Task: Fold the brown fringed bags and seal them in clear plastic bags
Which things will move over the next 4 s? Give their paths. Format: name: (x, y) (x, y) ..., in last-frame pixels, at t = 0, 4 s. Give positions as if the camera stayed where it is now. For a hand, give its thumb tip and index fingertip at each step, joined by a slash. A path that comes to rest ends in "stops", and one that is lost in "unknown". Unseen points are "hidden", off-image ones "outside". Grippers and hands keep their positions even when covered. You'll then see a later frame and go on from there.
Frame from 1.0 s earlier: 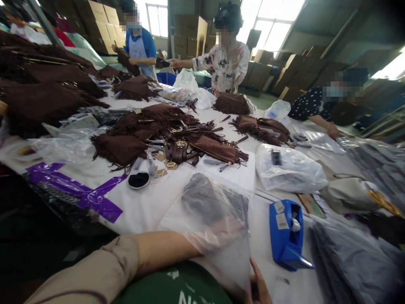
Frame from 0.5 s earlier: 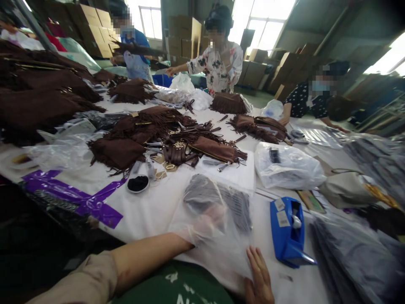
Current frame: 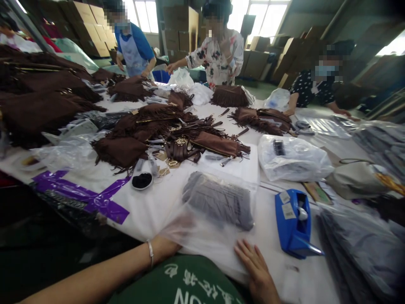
clear plastic bag: (212, 221) (220, 203)
left hand: (187, 235)/(196, 222) (205, 219)/(213, 215)
right hand: (256, 271)/(237, 249) (270, 201)/(272, 206)

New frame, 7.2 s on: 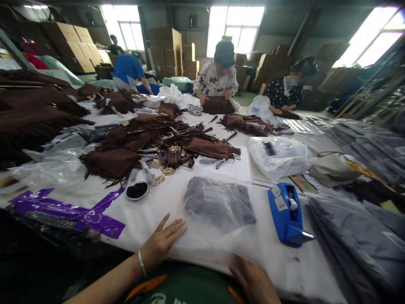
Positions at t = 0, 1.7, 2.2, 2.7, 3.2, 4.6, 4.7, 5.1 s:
gray fabric-wrapped bag: (219, 203) (219, 203) (219, 203) (219, 203) (215, 219) (225, 212) (226, 214) (222, 215)
clear plastic bag: (218, 220) (220, 213) (223, 215) (220, 209) (214, 226) (215, 217) (216, 219) (215, 221)
left hand: (167, 238)/(186, 229) (186, 224)/(190, 224) (171, 235)/(188, 221) (180, 218)/(187, 217) (170, 209)/(171, 217) (213, 214)/(209, 215) stops
right hand: (235, 267)/(236, 266) (258, 246)/(251, 235) (262, 241)/(255, 231) unknown

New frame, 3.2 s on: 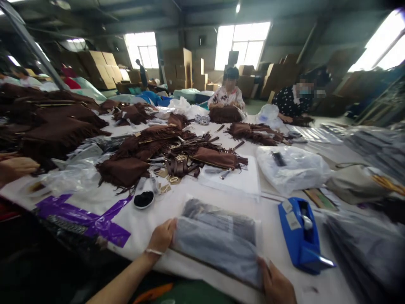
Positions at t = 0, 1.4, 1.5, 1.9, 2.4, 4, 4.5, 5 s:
gray fabric-wrapped bag: (218, 235) (225, 229) (226, 231) (223, 232) (215, 229) (208, 223) stops
clear plastic bag: (218, 241) (219, 232) (220, 234) (219, 236) (216, 234) (211, 227) (212, 232) (213, 233)
left hand: (174, 220)/(175, 229) (216, 229)/(213, 229) (217, 229)/(213, 229) (215, 229)/(213, 229) (213, 229)/(212, 228) (194, 222)/(193, 225) (194, 222)/(193, 225) (195, 221)/(198, 211)
right hand: (262, 261)/(257, 260) (335, 275)/(331, 274) (342, 271)/(336, 268) (336, 271)/(347, 262) (260, 248)/(259, 222) (201, 227)/(208, 220) unknown

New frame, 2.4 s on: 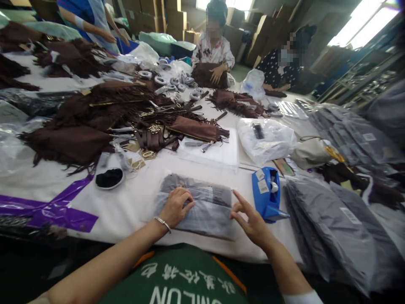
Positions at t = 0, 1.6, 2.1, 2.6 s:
gray fabric-wrapped bag: (196, 205) (188, 200) stops
left hand: (193, 203)/(192, 203) (174, 199)/(172, 202) (173, 199)/(172, 201) (175, 198)/(178, 188)
right hand: (237, 215)/(238, 194) (180, 203)/(188, 195) unknown

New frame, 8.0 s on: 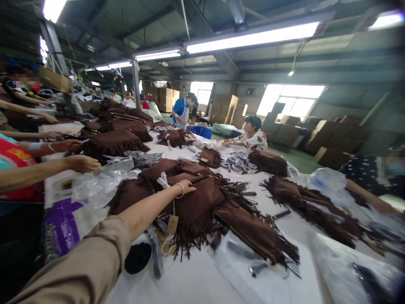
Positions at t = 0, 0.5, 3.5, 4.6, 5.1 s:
brown fringed bag with tag: (196, 205) (211, 226) outside stops
left hand: (195, 189)/(192, 187) (226, 277)/(229, 264) unknown

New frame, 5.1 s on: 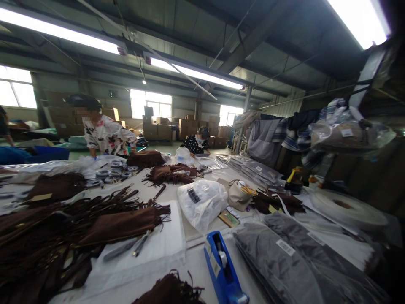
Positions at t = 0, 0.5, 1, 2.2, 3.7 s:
brown fringed bag with tag: (170, 291) outside outside outside outside

